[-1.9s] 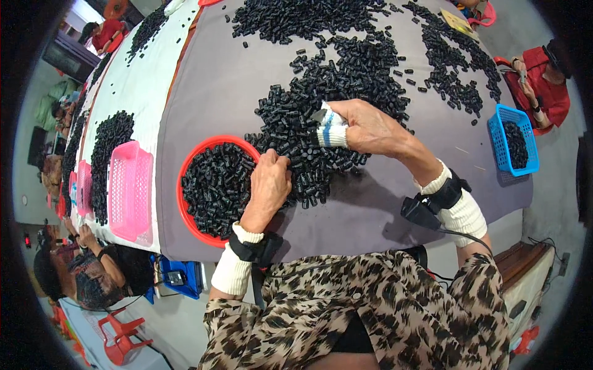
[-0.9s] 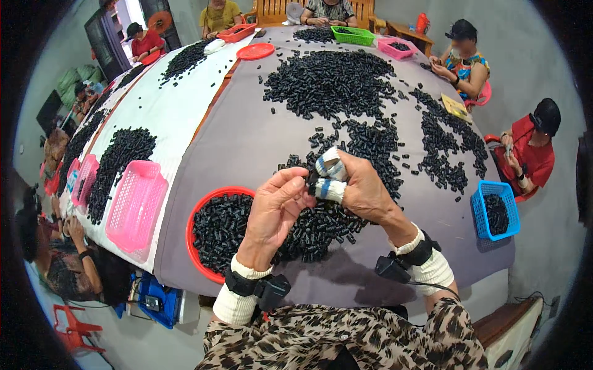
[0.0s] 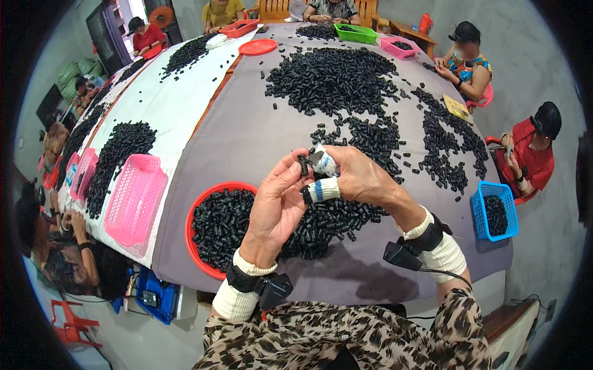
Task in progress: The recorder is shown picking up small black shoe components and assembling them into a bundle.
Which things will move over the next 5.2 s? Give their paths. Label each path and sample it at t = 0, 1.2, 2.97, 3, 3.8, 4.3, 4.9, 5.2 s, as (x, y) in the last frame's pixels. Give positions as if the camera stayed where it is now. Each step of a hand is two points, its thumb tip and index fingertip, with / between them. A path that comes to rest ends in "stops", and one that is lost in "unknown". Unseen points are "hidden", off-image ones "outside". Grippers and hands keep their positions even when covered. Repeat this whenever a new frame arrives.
small metal trimming blade: (315, 157) (307, 162) (311, 167) stops
small black plastic shoe component: (303, 166) (307, 173) (308, 178) (308, 178) (310, 180) (310, 181) (308, 177) (311, 176)
left hand: (293, 164)/(304, 151) (294, 165)/(305, 155) (296, 171)/(309, 159) (296, 171)/(309, 160) (297, 172)/(310, 162) (297, 173)/(309, 162) (293, 172)/(308, 161) (308, 178)/(311, 165)

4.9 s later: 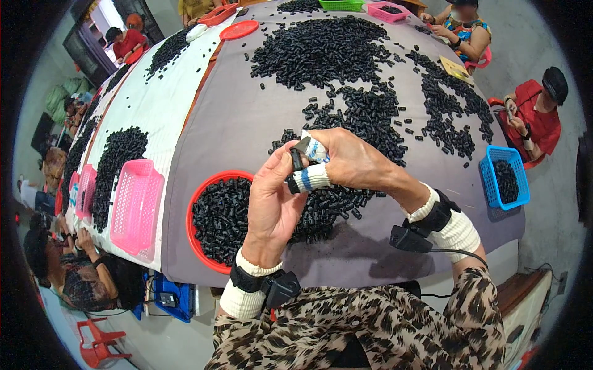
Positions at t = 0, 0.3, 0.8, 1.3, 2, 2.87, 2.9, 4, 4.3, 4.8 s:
small metal trimming blade: (301, 145) (302, 147) (306, 142) (299, 151) (301, 155) (302, 153) (302, 153) (305, 151) (302, 154) (289, 166)
small black plastic shoe component: (296, 160) (300, 158) (300, 159) (298, 166) (301, 169) (302, 167) (302, 168) (299, 166) (300, 170) (279, 177)
left hand: (279, 156)/(295, 142) (296, 161)/(298, 145) (289, 151)/(298, 142) (282, 151)/(297, 146) (286, 158)/(297, 149) (285, 158)/(298, 149) (285, 158)/(298, 149) (286, 159)/(295, 150) (293, 164)/(297, 153) (265, 169)/(276, 160)
right hand: (297, 183)/(307, 166) (300, 184)/(308, 165) (300, 178)/(316, 163) (298, 185)/(307, 165) (299, 187)/(304, 167) (301, 184)/(309, 167) (301, 184)/(310, 167) (301, 186)/(312, 172) (300, 186)/(309, 173) (290, 197)/(298, 181)

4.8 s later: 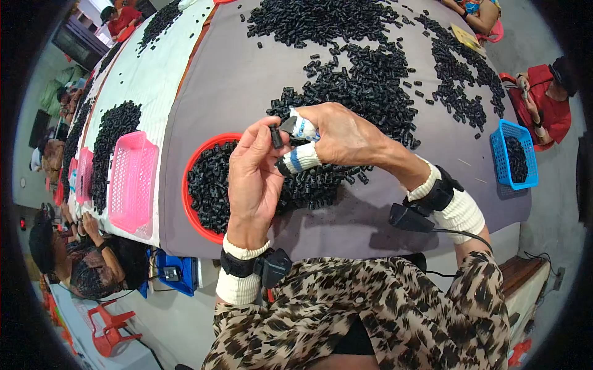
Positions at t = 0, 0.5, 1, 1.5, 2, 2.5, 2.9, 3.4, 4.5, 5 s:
small metal trimming blade: (287, 125) (289, 127) (290, 129) (293, 136) (293, 126) (297, 124) (336, 108) (343, 124) (295, 109) (294, 110)
small black plastic shoe component: (276, 138) (286, 141) (290, 144) (292, 147) (291, 141) (255, 142) hidden hidden hidden hidden
small black plastic shoe component: hidden hidden hidden hidden hidden hidden hidden (318, 155) (287, 125) (293, 126)
left hand: (259, 129)/(272, 118) (269, 129)/(282, 120) (274, 128)/(284, 121) (278, 127)/(291, 121) (272, 127)/(288, 120) (239, 135)/(252, 126) (272, 160)/(271, 153) (315, 159)/(312, 151) (266, 113)/(287, 99) (273, 109)/(291, 102)
right hand: (289, 161)/(298, 142) (293, 163)/(303, 140) (292, 162)/(304, 140) (295, 163)/(304, 148) (294, 164)/(307, 141) (297, 157)/(311, 139) (337, 127)/(347, 128) (346, 144)/(349, 142) (291, 146)/(304, 126) (291, 147)/(305, 124)

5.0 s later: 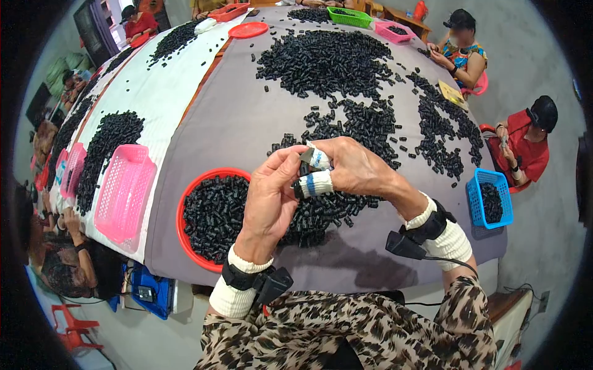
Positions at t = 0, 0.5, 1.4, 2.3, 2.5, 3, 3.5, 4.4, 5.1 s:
small metal trimming blade: (306, 155) (307, 158) (311, 159) (311, 163) stops
small black plastic shoe component: (304, 168) (305, 171) (307, 171) (309, 174) (310, 175) (311, 176) (311, 179) stops
left hand: (290, 152)/(304, 148) (292, 155)/(306, 150) (292, 156)/(309, 151) (297, 158)/(311, 152) (298, 160)/(312, 154) (295, 163)/(309, 157) (298, 165)/(309, 159) (291, 166)/(308, 158) (293, 165)/(308, 157)
right hand: (302, 185)/(312, 168) (303, 187)/(312, 172) (309, 189)/(314, 172) (308, 191)/(313, 173) (310, 192)/(314, 173) (308, 193)/(319, 174) (311, 192)/(317, 177) (312, 200)/(320, 179) (313, 194)/(321, 178)

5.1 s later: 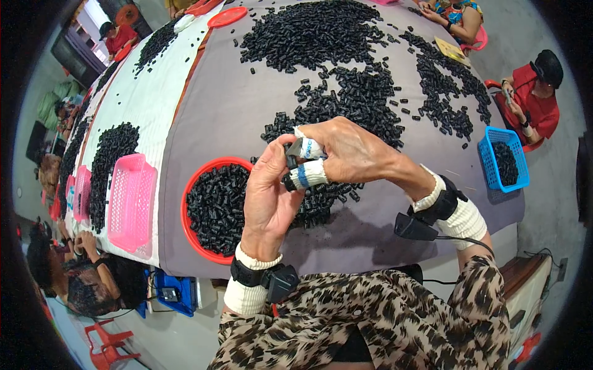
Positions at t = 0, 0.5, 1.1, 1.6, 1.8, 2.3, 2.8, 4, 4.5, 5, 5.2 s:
small metal trimming blade: (295, 147) (292, 141) (319, 126) (356, 131) (356, 136) (317, 125) (302, 115) (282, 130) (280, 133) (285, 128) (289, 128)
small black plastic shoe component: hidden hidden hidden hidden (340, 147) (286, 147) (215, 194) (245, 163) (276, 157) (265, 162) (261, 163)
left hand: (273, 149)/(289, 137) (278, 151)/(285, 137) (262, 174)/(259, 166) (320, 160)/(318, 148) (324, 157)/(320, 150) (278, 151)/(282, 138) (269, 158)/(276, 143) (255, 148)/(267, 132) (272, 150)/(275, 136) (256, 145)/(274, 134) (262, 153)/(276, 132)
right hand: (298, 177)/(308, 157) (296, 173)/(297, 155) (324, 140)/(330, 146) (363, 146)/(360, 151) (358, 151)/(360, 156) (301, 155)/(307, 140) (287, 155)/(290, 139) (280, 168)/(293, 149) (286, 167)/(298, 145) (293, 158)/(295, 142) (288, 162)/(299, 141)

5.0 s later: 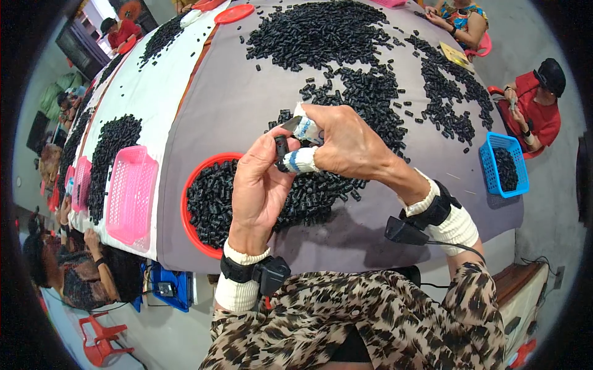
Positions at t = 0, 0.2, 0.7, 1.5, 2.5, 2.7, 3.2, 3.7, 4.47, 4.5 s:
small metal trimming blade: (291, 124) (295, 124) (342, 127) (382, 160) (489, 190) (469, 173) (373, 146) (329, 127) (300, 107) (300, 110)
small black plastic shoe component: (282, 147) (280, 146) (354, 140) (412, 172) hidden hidden (483, 206) (483, 206) hidden hidden
small black plastic shoe component: hidden hidden hidden hidden hidden hidden hidden (302, 156) (262, 143) (262, 142)
left hand: (262, 140)/(280, 129) (267, 147)/(282, 127) (318, 164)/(306, 133) (357, 173)/(362, 163) (268, 163)/(269, 159) (279, 167)/(279, 165) (306, 176)/(300, 167) (301, 166)/(297, 155) (244, 140)/(261, 124) (243, 140)/(261, 125)
right hand: (298, 154)/(300, 138) (293, 157)/(304, 137) (325, 164)/(329, 138) (371, 183)/(361, 167) (487, 189)/(488, 186) (471, 178)/(469, 173) (367, 162)/(367, 159) (316, 152)/(316, 145) (286, 146)/(295, 129) (284, 150)/(294, 132)

